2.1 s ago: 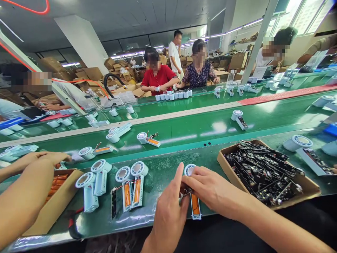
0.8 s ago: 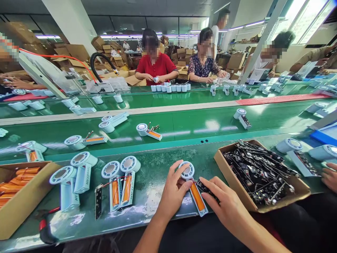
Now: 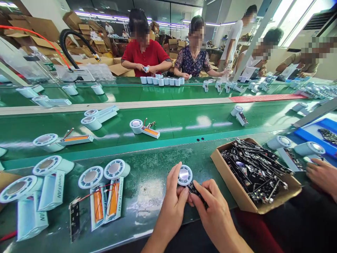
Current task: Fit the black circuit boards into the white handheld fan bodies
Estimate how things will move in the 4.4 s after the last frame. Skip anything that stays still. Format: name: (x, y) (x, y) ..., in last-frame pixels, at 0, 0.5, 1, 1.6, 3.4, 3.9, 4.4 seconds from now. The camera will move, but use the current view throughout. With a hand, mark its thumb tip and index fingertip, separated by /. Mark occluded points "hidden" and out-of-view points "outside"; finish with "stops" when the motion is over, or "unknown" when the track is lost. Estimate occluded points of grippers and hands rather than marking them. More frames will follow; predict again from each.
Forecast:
white handheld fan body: (189, 186) (217, 190) (248, 199) hidden (189, 109) (190, 112) (225, 114)
black circuit board: (197, 194) (220, 199) (257, 212) hidden (193, 118) (192, 118) (230, 120)
white handheld fan body: (144, 129) (144, 129) (144, 129) (144, 129) (169, 153) (177, 167) (186, 185)
left hand: (186, 187)/(181, 165) (191, 186)/(184, 165) (192, 189)/(185, 166) (196, 205)/(192, 177) (176, 165)/(175, 158) unknown
right hand: (195, 195)/(191, 184) (206, 203)/(199, 185) (205, 208)/(195, 196) (205, 216)/(202, 218) (186, 119)/(188, 124) (185, 119)/(186, 119) (205, 161)/(197, 161)

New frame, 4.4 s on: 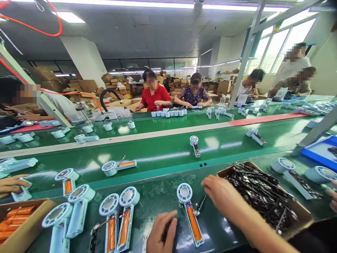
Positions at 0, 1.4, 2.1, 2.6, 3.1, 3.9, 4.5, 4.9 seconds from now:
black circuit board: (201, 204) (181, 238) (181, 239) (182, 240) (180, 241) (177, 236) (180, 238) (182, 237)
left hand: (177, 220)/(179, 213) (183, 221)/(183, 209) (182, 223)/(183, 209) (183, 223)/(184, 208) (182, 222)/(184, 210) (179, 217)/(182, 208) (185, 221)/(184, 210) (183, 222)/(182, 208)
right hand: (207, 187)/(200, 187) (187, 207)/(181, 210) (188, 211)/(187, 220) (187, 211)/(188, 221) (188, 213)/(187, 221) (206, 222)/(194, 223) (189, 208)/(187, 210) (191, 210)/(186, 216)

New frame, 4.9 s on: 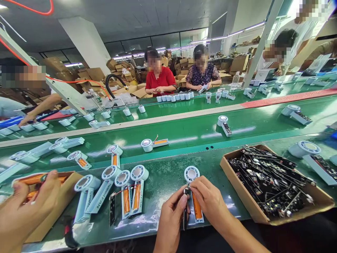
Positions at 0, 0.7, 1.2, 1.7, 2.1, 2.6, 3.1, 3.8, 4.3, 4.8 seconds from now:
white handheld fan body: (194, 193) (194, 193) (194, 193) (193, 195) (192, 195) (192, 195) (193, 194) (189, 185) (191, 185) (196, 190)
black circuit board: (185, 208) (186, 210) (191, 207) (208, 196) (206, 195) (201, 192) (203, 192) (195, 190) (196, 188) (203, 198)
left hand: (187, 196)/(186, 185) (190, 198)/(190, 185) (192, 193)/(190, 192) (195, 192)/(193, 174) (191, 188)/(192, 174) (190, 187)/(190, 172) (192, 188)/(188, 169) (192, 189)/(183, 170) (194, 188)/(184, 169) (195, 187)/(185, 169)
right hand: (194, 187)/(189, 191) (194, 191)/(187, 194) (200, 223)/(186, 221) (220, 194)/(206, 190) (216, 198)/(209, 195) (211, 197)/(197, 186) (206, 197)/(200, 186) (198, 197)/(193, 185) (200, 196)/(194, 185) (208, 207)/(202, 198)

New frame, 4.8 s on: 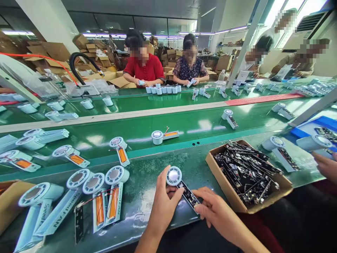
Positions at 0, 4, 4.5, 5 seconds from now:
white handheld fan body: (183, 190) (207, 126) stops
black circuit board: (190, 197) (209, 130) stops
black circuit board: hidden (243, 159) outside outside
right hand: (194, 206)/(188, 196) (244, 162)/(241, 164) outside (183, 215)/(181, 199)

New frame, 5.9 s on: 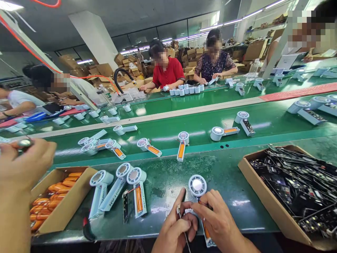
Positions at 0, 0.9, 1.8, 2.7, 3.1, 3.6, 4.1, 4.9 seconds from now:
black circuit board: (184, 228) (184, 214) (188, 212) (190, 214) (187, 210) (186, 212) (184, 210) (184, 214)
left hand: (188, 221)/(184, 188) (189, 210)/(188, 201) (187, 214)/(188, 198) (192, 213)/(194, 201) (190, 208)/(188, 196) (191, 209)/(190, 197) (186, 209)/(186, 199) (190, 211)/(188, 198)
right hand: (200, 206)/(189, 206) (195, 207)/(196, 218) (195, 208)/(197, 222) (196, 207)/(197, 220) (225, 215)/(217, 205) (196, 205)/(191, 212) (196, 205)/(192, 213) (193, 205)/(193, 213)

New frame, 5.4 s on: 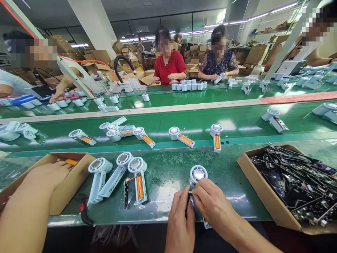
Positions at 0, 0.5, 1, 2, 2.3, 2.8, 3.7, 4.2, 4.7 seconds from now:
white handheld fan body: (202, 191) (202, 191) (202, 191) (202, 191) (202, 191) (202, 191) (204, 197) stops
black circuit board: (189, 200) (188, 198) (185, 197) (189, 202) (189, 203) (192, 199) (225, 179) (226, 197) (216, 199)
right hand: (195, 194)/(196, 206) (203, 186)/(198, 193) (209, 198)/(204, 200) (199, 190)/(197, 195) (199, 190)/(196, 200) (197, 191)/(198, 204) (220, 184)/(220, 176) (225, 206)/(209, 193) (213, 199)/(208, 206)

